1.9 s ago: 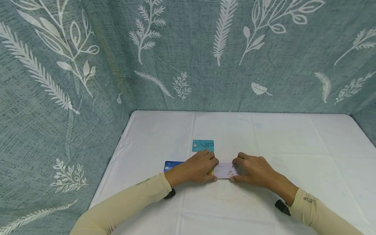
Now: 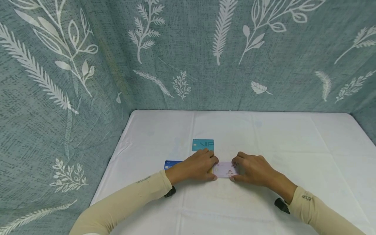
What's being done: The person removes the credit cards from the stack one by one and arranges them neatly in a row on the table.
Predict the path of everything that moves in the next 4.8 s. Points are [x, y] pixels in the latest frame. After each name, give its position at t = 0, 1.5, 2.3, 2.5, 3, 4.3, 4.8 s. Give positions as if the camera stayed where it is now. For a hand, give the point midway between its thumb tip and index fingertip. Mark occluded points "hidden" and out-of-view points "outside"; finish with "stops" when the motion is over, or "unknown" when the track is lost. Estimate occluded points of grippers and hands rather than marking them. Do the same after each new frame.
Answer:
left hand: [209, 168] [209, 168] [209, 168] [209, 168] [209, 168] [205, 163] [198, 157]
right hand: [223, 170] [223, 171] [224, 171] [224, 171] [224, 170] [221, 166] [214, 157]

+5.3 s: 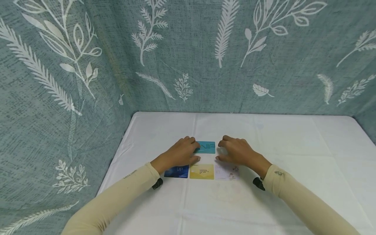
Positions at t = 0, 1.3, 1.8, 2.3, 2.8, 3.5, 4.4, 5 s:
right hand: [209, 152] [204, 147] [203, 147] [203, 147] [203, 146] [202, 147] [204, 146] [205, 147]

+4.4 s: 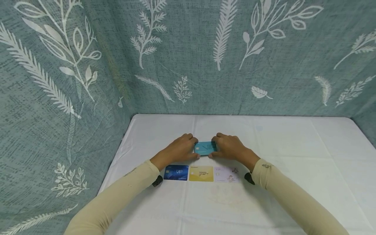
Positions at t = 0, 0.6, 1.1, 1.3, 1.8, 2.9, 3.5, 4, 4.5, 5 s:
teal VIP card: [206, 148] [208, 149] [209, 149] [209, 149] [210, 151] [215, 155] [216, 157] [217, 159] [220, 161] [221, 162]
left hand: [191, 148] [193, 149] [194, 150] [195, 150] [195, 152] [200, 156] [201, 158] [202, 159] [204, 161] [206, 162]
right hand: [203, 148] [204, 149] [206, 149] [206, 150] [208, 151] [213, 156] [214, 158] [215, 160] [217, 162] [219, 163]

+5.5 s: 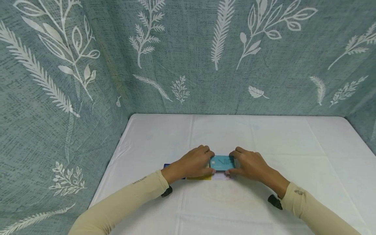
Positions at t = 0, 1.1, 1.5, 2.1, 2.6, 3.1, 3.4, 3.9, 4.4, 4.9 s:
teal VIP card: [222, 163] [227, 165] [230, 165] [235, 166] [239, 167] [242, 169] [244, 170] [247, 171] [248, 171] [250, 172]
left hand: [206, 162] [211, 165] [213, 164] [218, 165] [222, 167] [224, 169] [225, 169] [228, 170] stops
right hand: [220, 163] [225, 166] [227, 166] [232, 167] [237, 168] [239, 170] [240, 170] [243, 171] stops

